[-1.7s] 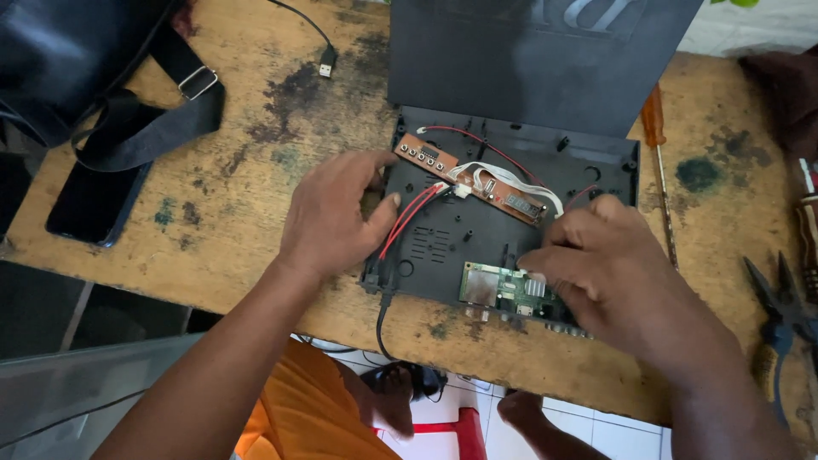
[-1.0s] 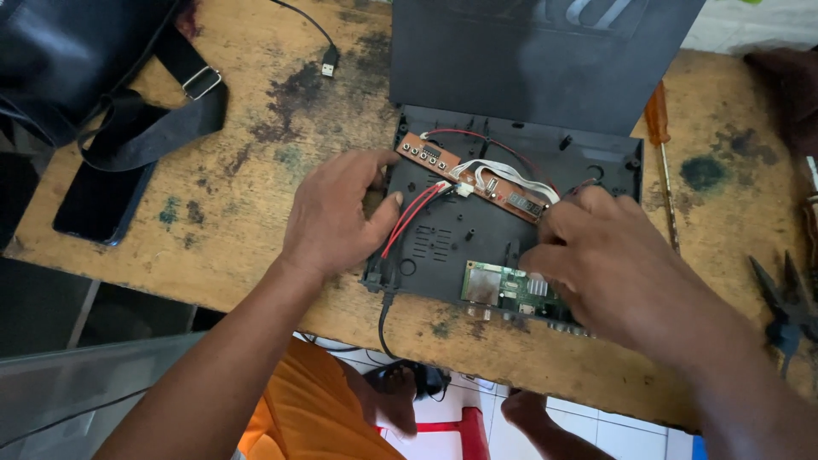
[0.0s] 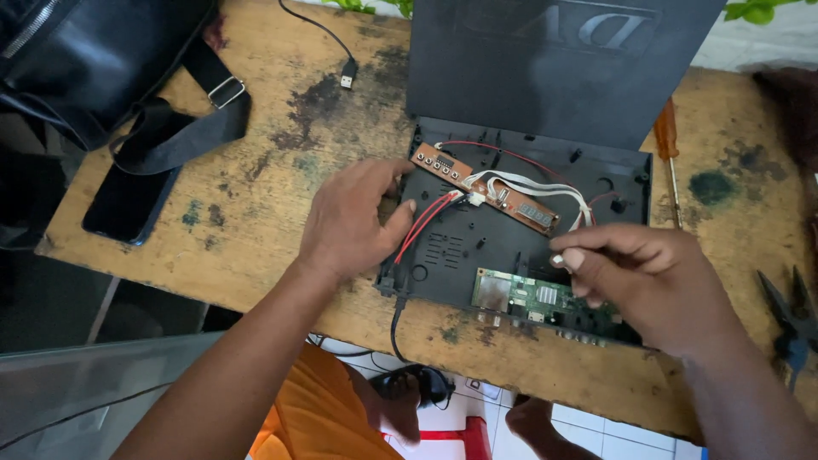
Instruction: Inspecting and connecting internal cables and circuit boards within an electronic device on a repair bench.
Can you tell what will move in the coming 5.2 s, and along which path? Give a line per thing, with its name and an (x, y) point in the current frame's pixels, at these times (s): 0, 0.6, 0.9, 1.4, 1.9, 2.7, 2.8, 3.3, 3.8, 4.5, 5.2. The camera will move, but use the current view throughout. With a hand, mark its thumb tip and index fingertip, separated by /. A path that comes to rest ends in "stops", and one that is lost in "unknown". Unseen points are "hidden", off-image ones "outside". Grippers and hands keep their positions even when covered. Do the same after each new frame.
thin red and black wire with white plug: (562, 178) (578, 176) (576, 175) (568, 183) (566, 180) (567, 189) (567, 191) (569, 193) (574, 195) (570, 188) (570, 188)
white ribbon cable: (560, 190) (560, 190) (560, 190) (560, 190) (560, 190) (560, 190) (560, 190) (560, 190) (560, 190) (589, 199) (594, 186)
right hand: (572, 260)/(556, 244) (591, 251)/(581, 240) (586, 253)/(574, 238) (550, 279)/(540, 264) (543, 280)/(531, 268) (549, 277)/(539, 289) (561, 277)/(534, 287) (563, 279)/(548, 295) (569, 274)/(554, 258) (627, 274)/(617, 255) (606, 263)/(605, 256)

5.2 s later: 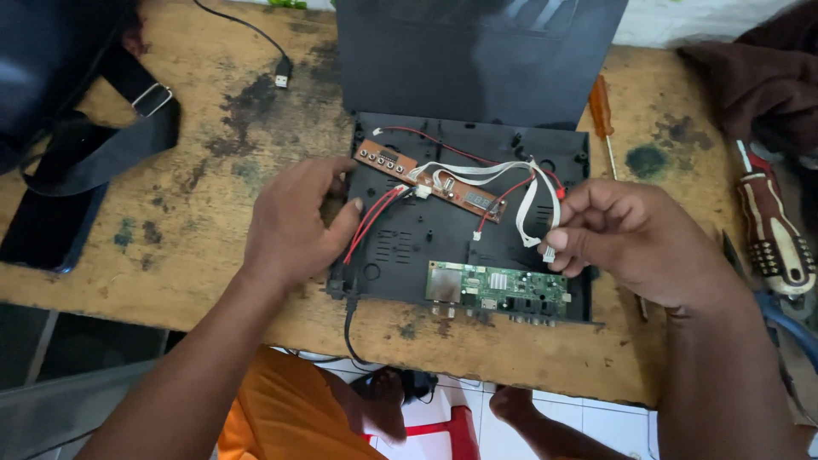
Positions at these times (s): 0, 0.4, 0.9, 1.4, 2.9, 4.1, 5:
thin red and black wire with white plug: (511, 169) (511, 169) (511, 169) (511, 169) (536, 181) (535, 171) (535, 186)
white ribbon cable: (527, 167) (521, 167) (532, 166) (549, 175) (553, 186) stops
right hand: (552, 242)/(551, 236) (543, 250)/(541, 235) (552, 255)/(553, 239) (563, 265)/(567, 258) (569, 213)/(554, 198) (556, 253)/(536, 239) (579, 293)/(573, 267)

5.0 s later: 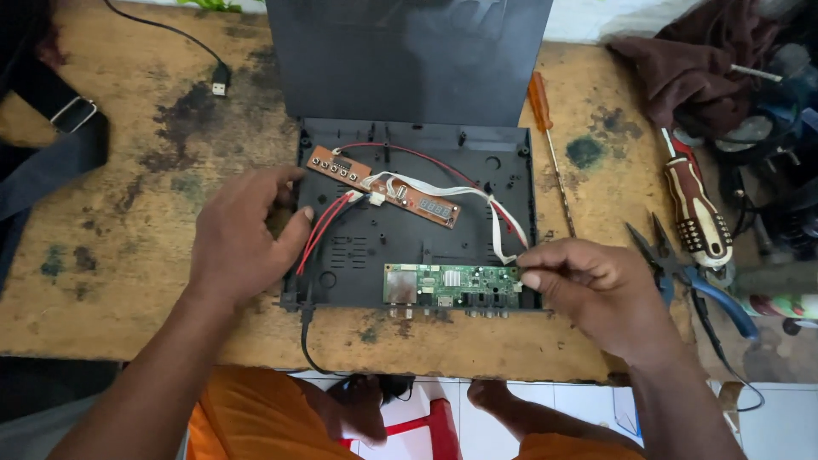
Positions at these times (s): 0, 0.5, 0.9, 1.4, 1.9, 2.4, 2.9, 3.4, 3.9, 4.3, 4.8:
thin red and black wire with white plug: (476, 187) (481, 187) (480, 186) (486, 185) (503, 187) (503, 187) (503, 187) (503, 187) (503, 187) (512, 189) (517, 191)
white ribbon cable: (483, 195) (483, 195) (483, 195) (497, 197) (507, 199) (510, 205) (510, 204) (513, 202) stops
brown display and button circuit board: (383, 188) (383, 188) (383, 188) (383, 188) (398, 194) (415, 201) stops
right hand: (528, 285)/(520, 261) (527, 288)/(520, 269) (545, 298)/(517, 279) (541, 286)/(526, 279) (554, 286)/(524, 275) (532, 280)/(552, 301) (521, 282)/(536, 292) (527, 289)/(535, 294) (570, 288)/(565, 276) (543, 295)/(532, 272) (535, 297)/(529, 256)

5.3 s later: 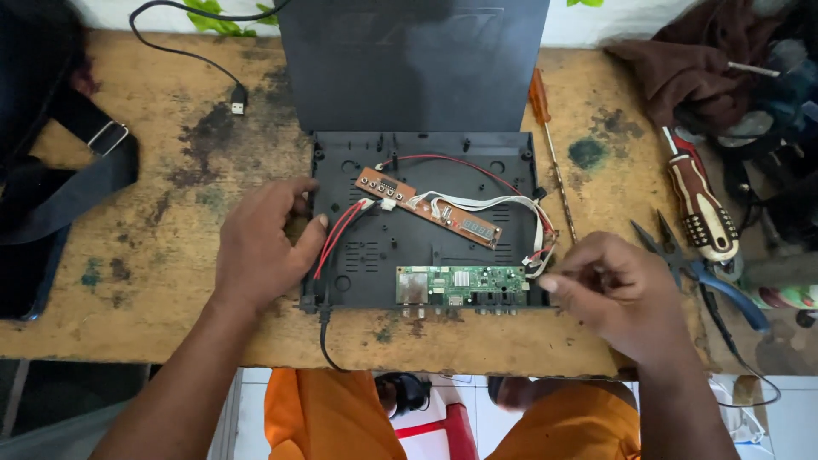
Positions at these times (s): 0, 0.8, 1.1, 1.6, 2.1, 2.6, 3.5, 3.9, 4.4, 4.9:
right hand: (542, 288)/(565, 289) (546, 277)/(541, 271) (542, 285)/(539, 279) (538, 286)/(535, 280) (538, 286)/(523, 277) stops

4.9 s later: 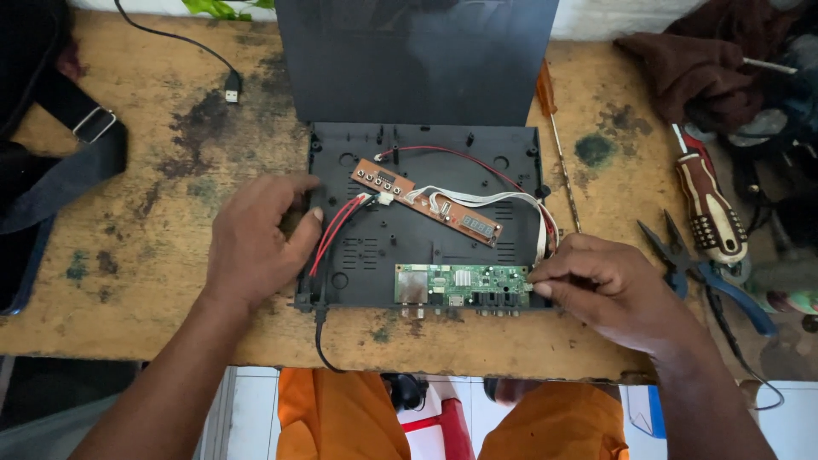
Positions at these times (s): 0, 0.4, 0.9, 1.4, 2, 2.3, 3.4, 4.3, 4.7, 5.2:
long orange-handled screwdriver: (559, 143) (559, 143) (559, 143) (559, 143) (559, 143) (559, 143) (656, 241) (683, 214) stops
right hand: (541, 291)/(526, 281) (541, 291)/(529, 284) (539, 291)/(532, 289) (539, 286)/(527, 290) (576, 269)/(557, 250) (658, 259)/(642, 244) (604, 263)/(623, 248) (573, 255)/(584, 254) stops

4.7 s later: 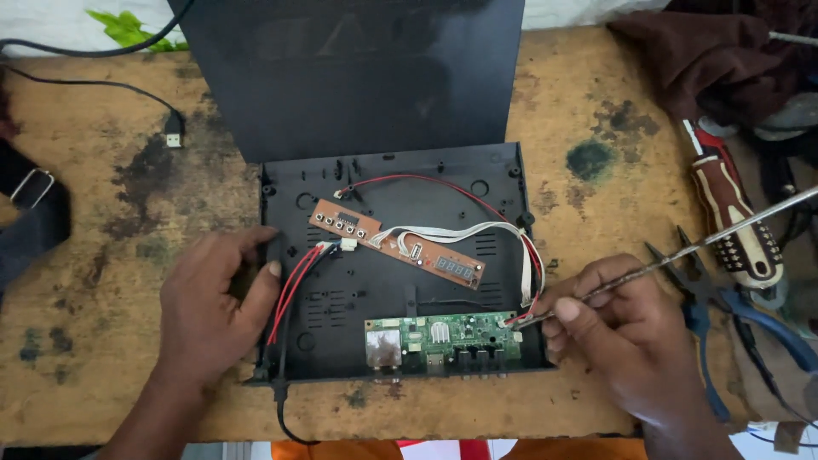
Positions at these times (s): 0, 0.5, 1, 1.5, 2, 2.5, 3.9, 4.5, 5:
long orange-handled screwdriver: (690, 249) (694, 251) (699, 252) (702, 246) (706, 242) (709, 243) (702, 245) (695, 236) (700, 257)

